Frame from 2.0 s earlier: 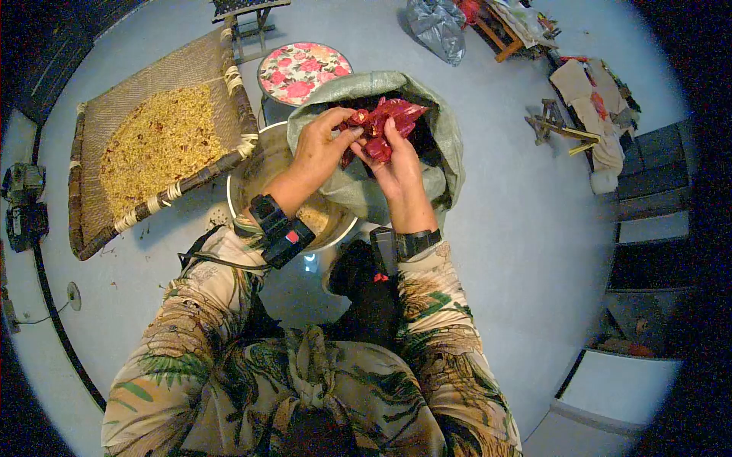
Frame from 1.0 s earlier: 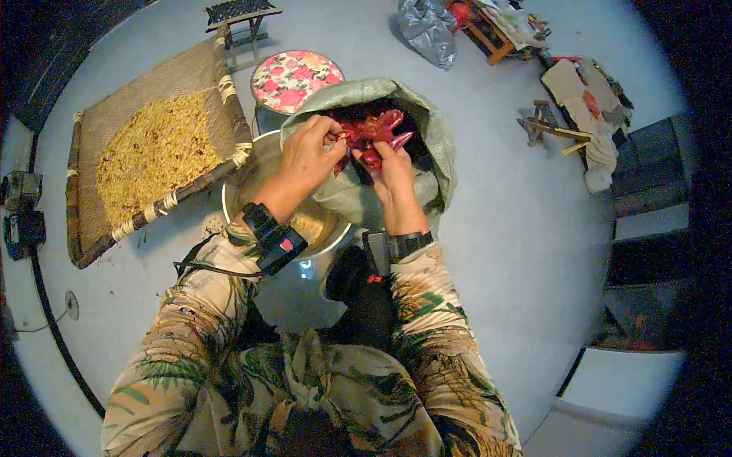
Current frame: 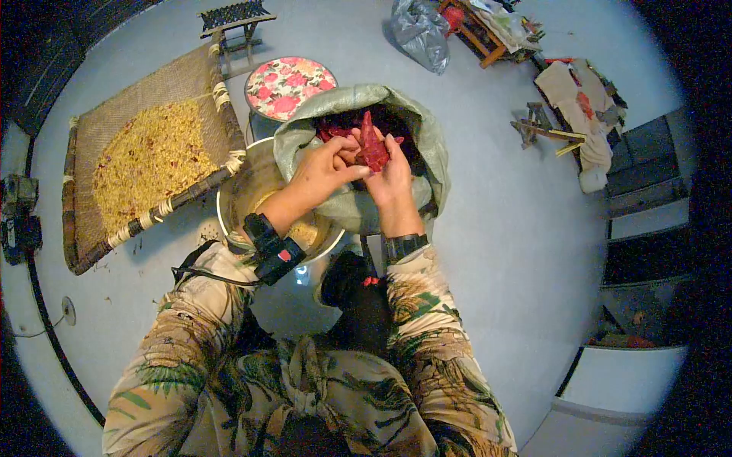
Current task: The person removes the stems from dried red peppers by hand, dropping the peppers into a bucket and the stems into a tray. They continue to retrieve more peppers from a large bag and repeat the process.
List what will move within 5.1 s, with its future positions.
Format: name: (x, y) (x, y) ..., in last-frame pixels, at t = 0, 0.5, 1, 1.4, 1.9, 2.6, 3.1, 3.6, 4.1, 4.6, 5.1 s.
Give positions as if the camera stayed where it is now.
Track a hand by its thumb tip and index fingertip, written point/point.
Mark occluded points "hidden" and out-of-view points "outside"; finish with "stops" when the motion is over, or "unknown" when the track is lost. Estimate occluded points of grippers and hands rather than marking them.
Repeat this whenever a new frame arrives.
green woven sack: (368, 153) (368, 153) (368, 153) (368, 153) (368, 153) (368, 153) (368, 153) (353, 138) (360, 140) (362, 148) (361, 157)
handful of dried red peppers: (371, 144) (353, 154) (354, 150) (364, 149) (362, 146) (346, 150) hidden hidden hidden hidden hidden
handful of dried red peppers: hidden hidden hidden hidden hidden hidden hidden hidden hidden (392, 132) (369, 138)
left hand: (362, 170)/(356, 148) (350, 165)/(351, 145) (342, 149)/(333, 145) (333, 150)/(330, 139) (340, 158)/(344, 132) (334, 157)/(338, 140) (324, 170)/(325, 148) (317, 196)/(319, 174) (332, 198)/(335, 178) (339, 199)/(343, 185) (329, 174)/(330, 158)
right hand: (389, 134)/(370, 125) (369, 138)/(348, 138) (373, 138)/(361, 136) (376, 139)/(370, 133) (385, 136)/(370, 136) (355, 138)/(333, 145) (378, 136)/(385, 131) (403, 140)/(399, 147) (398, 116)/(388, 120) (393, 141)/(395, 132) (370, 149)/(373, 139)

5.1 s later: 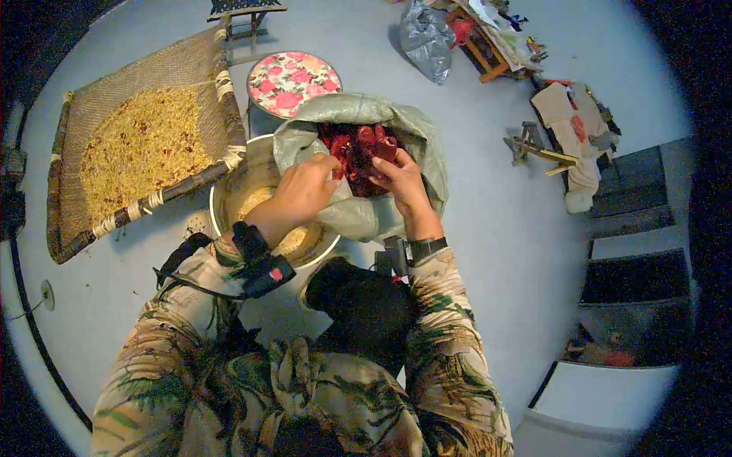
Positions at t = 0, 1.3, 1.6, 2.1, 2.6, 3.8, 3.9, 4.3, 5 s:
handful of dried red peppers: (376, 149) (361, 152) (368, 155) (383, 154) (379, 157) (372, 154) (371, 154) (364, 156) (357, 153)
left hand: (334, 182)/(336, 166) (336, 151)/(334, 139) (327, 144)/(319, 139) (327, 148)/(319, 141) (344, 161)/(343, 137) (347, 158)/(349, 144) (342, 156)/(343, 142) (337, 157)/(337, 144) (349, 163)/(352, 141)
right hand: (377, 159)/(380, 150) (352, 170)/(361, 150) (361, 165)/(371, 149) (383, 158)/(386, 147) (388, 158)/(388, 148) (394, 155)/(389, 149) (393, 155)/(388, 148) (380, 156)/(382, 144) (356, 163)/(360, 139)

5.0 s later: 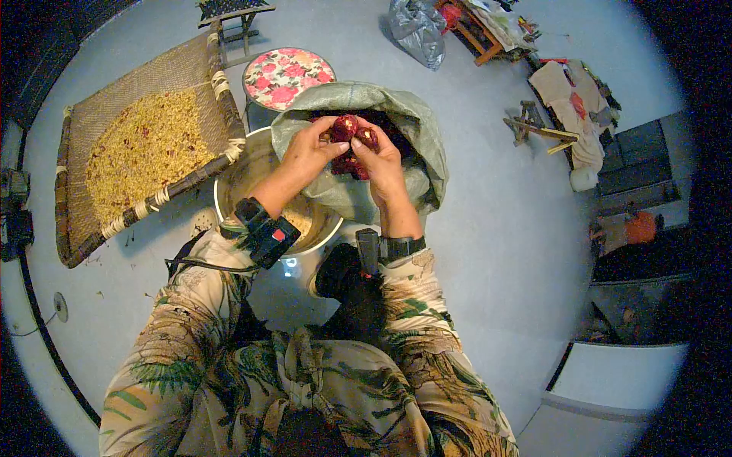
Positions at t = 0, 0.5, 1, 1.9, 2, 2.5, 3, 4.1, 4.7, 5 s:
handful of dried red peppers: (352, 134) (351, 135) (351, 136) (334, 139) (340, 138) (349, 148) hidden hidden hidden hidden
left hand: (345, 144)/(346, 123) (342, 145)/(343, 128) (346, 149)/(343, 127) (326, 150)/(322, 133) (334, 156)/(329, 134) (347, 169)/(343, 131) (340, 164)/(340, 135) (334, 167)/(334, 142) (332, 166)/(330, 141) (330, 165)/(327, 142)
right hand: (351, 143)/(354, 121) (348, 147)/(350, 123) (348, 149)/(350, 120) (323, 147)/(329, 135) (328, 144)/(330, 138) (355, 139)/(351, 136) (378, 134)/(375, 135) (383, 138)/(380, 137) (396, 151)/(395, 157) (392, 150)/(390, 155)

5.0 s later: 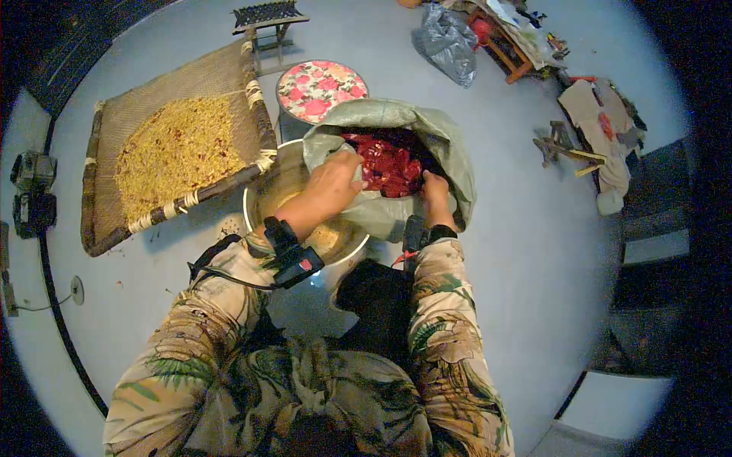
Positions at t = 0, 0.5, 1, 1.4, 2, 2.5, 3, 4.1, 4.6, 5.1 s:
green woven sack: (391, 167) (396, 165) (391, 170) (394, 162) (393, 165) (392, 167) (394, 164) (401, 159) stops
round floral stool: (321, 91) (321, 91) (321, 91) (321, 91) (321, 91) (321, 91) (321, 91) (320, 87) (330, 70) (331, 70)
left hand: (362, 185)/(360, 161) (356, 181)/(354, 157) (334, 207)/(332, 189) (336, 207)/(327, 194) (328, 198)/(323, 188) (331, 194)/(327, 184) (337, 214)/(338, 201) (324, 173)/(326, 168) (329, 152)/(336, 142) (332, 147)/(337, 141)
right hand: (425, 170)/(423, 174) (412, 155)/(411, 155) (328, 96)/(332, 89) (282, 123)/(283, 113) (332, 152)/(334, 142) (342, 154)/(344, 146) (327, 122)/(329, 115) (289, 114)/(285, 114) (315, 88)/(309, 78) (301, 91)/(298, 86)

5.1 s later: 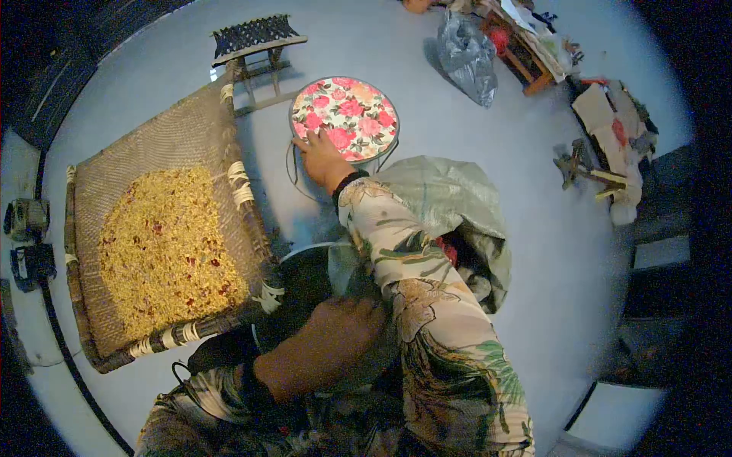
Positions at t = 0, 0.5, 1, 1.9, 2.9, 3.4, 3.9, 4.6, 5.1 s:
green woven sack: (432, 234) (433, 238) (401, 250) (417, 245) (424, 245) stops
round floral stool: (344, 120) (387, 110) (394, 111) stops
single dried red pepper: hidden hidden hidden (448, 319) (377, 382) (387, 388) (374, 380) (377, 391) (380, 387)
left hand: (365, 337)/(371, 323) (372, 342)/(379, 327) (373, 372)/(374, 361) (394, 380)/(395, 363) (380, 396)/(377, 389) (382, 410)/(393, 390) (368, 377)/(368, 360) (377, 403)/(377, 394) (378, 401)/(376, 389)
right hand: (307, 158)/(303, 149) (357, 139)/(358, 134) (471, 259)/(457, 258) (435, 330)/(441, 313) (383, 377)/(387, 363) (384, 383)/(380, 367) (379, 410)/(380, 380) (382, 399)/(381, 383) (384, 395)/(382, 375)

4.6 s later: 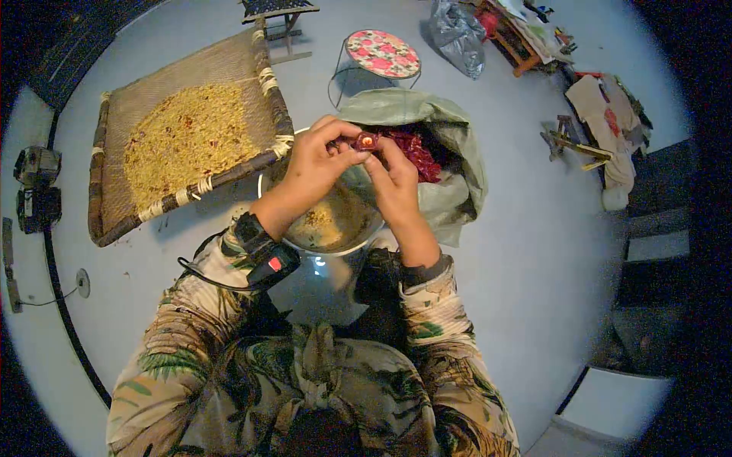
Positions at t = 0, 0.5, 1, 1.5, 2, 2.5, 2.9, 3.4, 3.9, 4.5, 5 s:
single dried red pepper: (363, 142) (365, 140) (378, 145) (406, 145) (410, 138) (394, 138) (389, 134) (386, 136) (397, 129) (398, 133) (396, 127)
left hand: (363, 155)/(362, 139) (364, 152)/(362, 137) (377, 154)/(375, 146) (390, 151)/(390, 140) (380, 162)/(373, 162) (385, 171)/(382, 148) (378, 159)/(375, 150) (374, 156)/(368, 149) (372, 147)/(372, 149) (371, 147)/(380, 140) (372, 147)/(380, 148)
right hand: (368, 158)/(366, 142) (369, 155)/(367, 140) (382, 161)/(383, 144) (409, 150)/(409, 141) (413, 140)/(414, 134) (399, 142)/(398, 134) (394, 141)/(392, 133) (382, 146)/(384, 150) (393, 139)/(391, 143) (374, 147)/(374, 136) (380, 142)/(379, 134)

